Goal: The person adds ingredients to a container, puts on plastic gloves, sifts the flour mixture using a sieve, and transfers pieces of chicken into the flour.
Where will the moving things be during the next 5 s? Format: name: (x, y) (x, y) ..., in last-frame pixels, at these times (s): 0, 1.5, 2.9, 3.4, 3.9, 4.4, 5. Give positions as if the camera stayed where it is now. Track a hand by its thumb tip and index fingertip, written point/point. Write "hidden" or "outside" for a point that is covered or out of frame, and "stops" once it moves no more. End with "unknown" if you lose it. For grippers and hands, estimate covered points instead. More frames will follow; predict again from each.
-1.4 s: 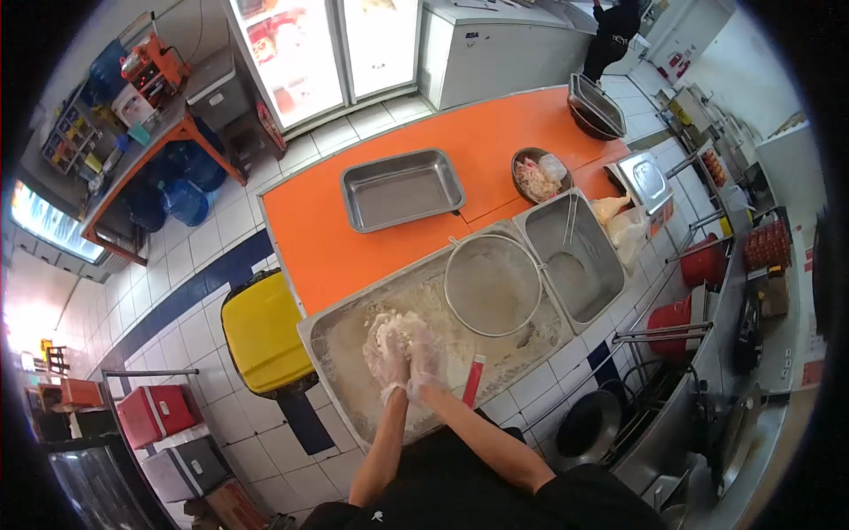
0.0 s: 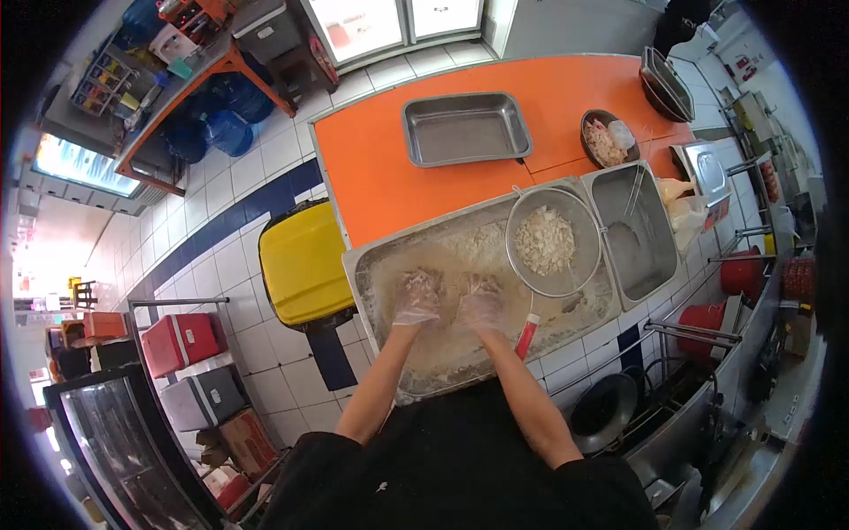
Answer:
left hand: (439, 297)/(432, 285) (485, 298)/(484, 284) (446, 324)/(442, 319) (525, 250)/(524, 241) (440, 340)/(443, 329) (460, 347)/(459, 341) (553, 254)/(554, 244)
right hand: (464, 303)/(469, 298) (486, 285)/(489, 275) (453, 328)/(451, 326) (554, 277)/(563, 266) (453, 321)/(456, 314) (448, 339)/(447, 334) (582, 251)/(573, 248)

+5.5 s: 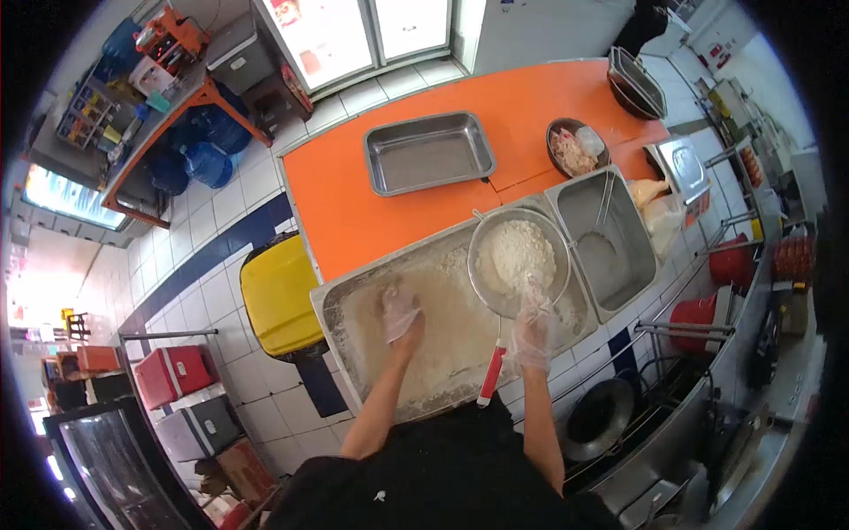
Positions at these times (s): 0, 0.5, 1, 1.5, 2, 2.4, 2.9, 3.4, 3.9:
left hand: (414, 297)/(399, 281) (528, 297)/(531, 279) (427, 367)/(428, 357) (420, 376)/(417, 373) (491, 295)/(492, 285) (467, 310)/(465, 285) (479, 290)/(477, 282) (403, 369)/(402, 366) (399, 342)/(391, 340)
right hand: (526, 305)/(527, 282) (575, 294)/(577, 281) (505, 328)/(503, 307) (424, 381)/(423, 376) (508, 298)/(506, 293) (511, 299)/(509, 291) (547, 295)/(535, 289) (398, 331)/(388, 338) (391, 330)/(392, 329)

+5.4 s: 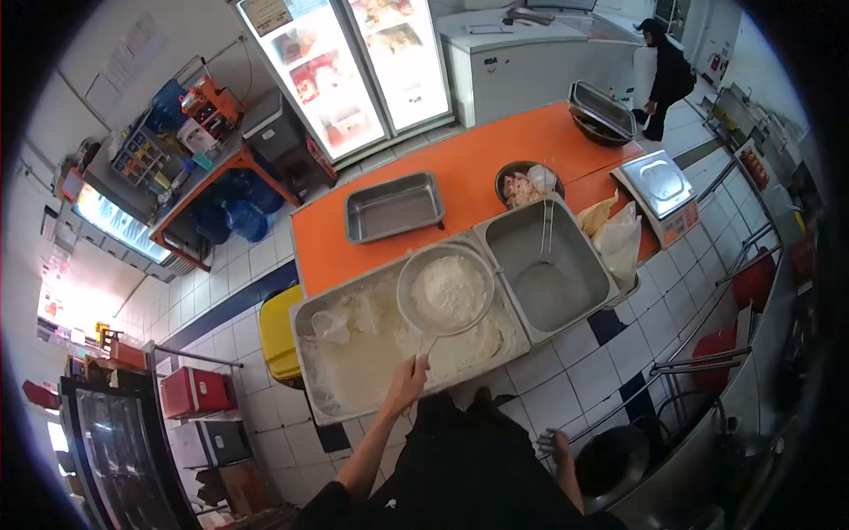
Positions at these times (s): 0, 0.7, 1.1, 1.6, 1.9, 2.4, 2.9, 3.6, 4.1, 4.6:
round mesh sieve with red handle: (446, 290) (444, 307) (448, 298) (438, 313) (445, 309) (449, 304) (444, 314) (443, 314) (447, 314) (446, 298)
left hand: (425, 362)/(427, 374) (426, 387)/(431, 403) (420, 392)/(427, 414) (422, 394)/(428, 410) (432, 385)/(436, 403) (442, 384)/(444, 401) (433, 397)/(433, 411) (431, 394)/(438, 410) stops
right hand: (548, 434)/(543, 434) (540, 431)/(535, 431) (538, 441)/(533, 442) (539, 436)/(534, 441) (541, 432)/(538, 435) (538, 446)/(533, 448) (544, 436)/(539, 437) (549, 436)/(542, 439) (543, 440)/(537, 443) (549, 448)/(540, 451)

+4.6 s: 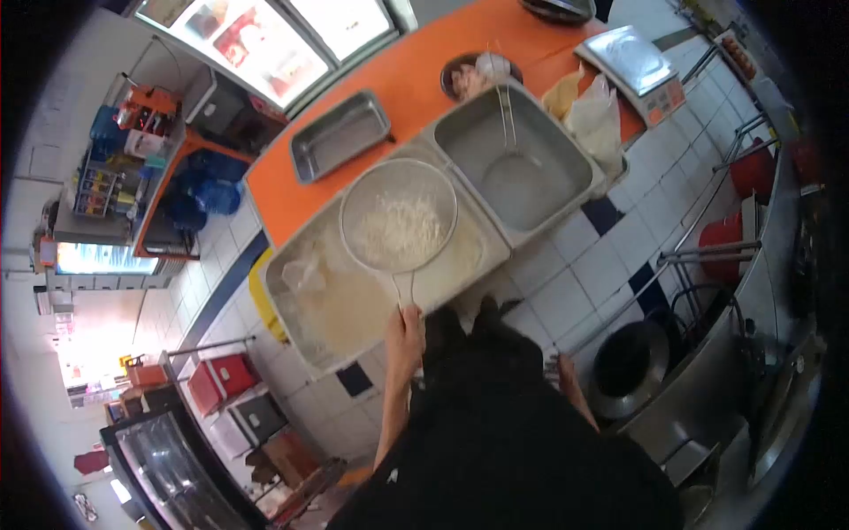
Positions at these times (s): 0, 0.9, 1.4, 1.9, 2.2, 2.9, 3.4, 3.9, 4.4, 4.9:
round mesh sieve with red handle: (398, 217) (397, 237) (371, 206) (394, 251) (395, 259) (380, 245) (357, 214) (395, 255) (399, 241) (399, 236)
left hand: (406, 326)/(419, 339) (406, 316)/(423, 334) (387, 325)/(403, 338) (408, 331)/(419, 344) (410, 346)/(420, 359) (393, 339)/(407, 349) (377, 332)/(395, 342) (406, 334)/(416, 345) (412, 334)/(423, 346) (410, 322)/(419, 339)
right hand: (560, 357)/(551, 362) (563, 338)/(555, 343) (565, 333)/(557, 337) (563, 336)/(555, 339) (563, 337)/(554, 340) (558, 330)/(550, 336) (566, 320)/(557, 326) (564, 327)/(554, 332) (562, 324)/(553, 329) (557, 320)/(549, 326)

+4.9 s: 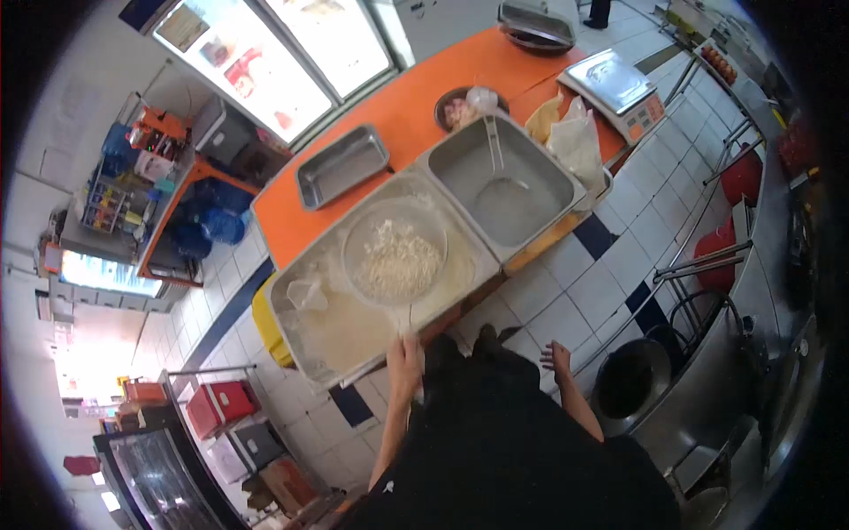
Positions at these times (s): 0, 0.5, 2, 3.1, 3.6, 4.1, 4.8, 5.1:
round mesh sieve with red handle: (395, 252) (352, 231) (367, 283) (207, 382) (200, 366) (228, 338) (245, 330) (269, 344)
left hand: (406, 331)/(415, 348) (391, 343)/(404, 350) (377, 352)/(384, 355) (219, 425)/(226, 428) (209, 403)/(217, 407) (235, 372)/(234, 368) (254, 356)/(254, 345) (273, 366)/(277, 360)
right hand: (551, 336)/(544, 343) (541, 330)/(535, 337) (507, 344)/(508, 347) (339, 409)/(344, 411) (313, 391)/(318, 392) (305, 385)/(311, 387) (327, 423)/(336, 425) (326, 422)/(335, 423)

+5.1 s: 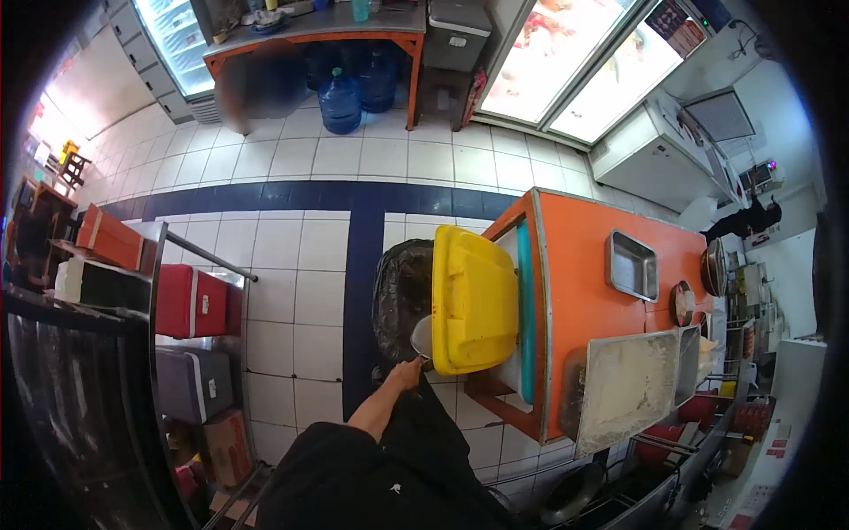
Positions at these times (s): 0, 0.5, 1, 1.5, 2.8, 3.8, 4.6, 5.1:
round mesh sieve with red handle: (423, 338) (415, 336) (337, 316) (529, 354) hidden hidden hidden hidden
left hand: (418, 370)/(422, 363) (405, 372)/(408, 365) (351, 379)/(340, 366) (508, 396)/(509, 386) (610, 384)/(608, 380) (643, 400)/(638, 389) (641, 400)/(634, 390) (631, 405)/(631, 401)
right hand: (475, 465)/(471, 466) (472, 480)/(472, 477) (459, 494)/(460, 490) (497, 509)/(494, 508) (632, 383)/(626, 381) (654, 420)/(658, 416) (635, 421)/(637, 418) (633, 398)/(635, 395)

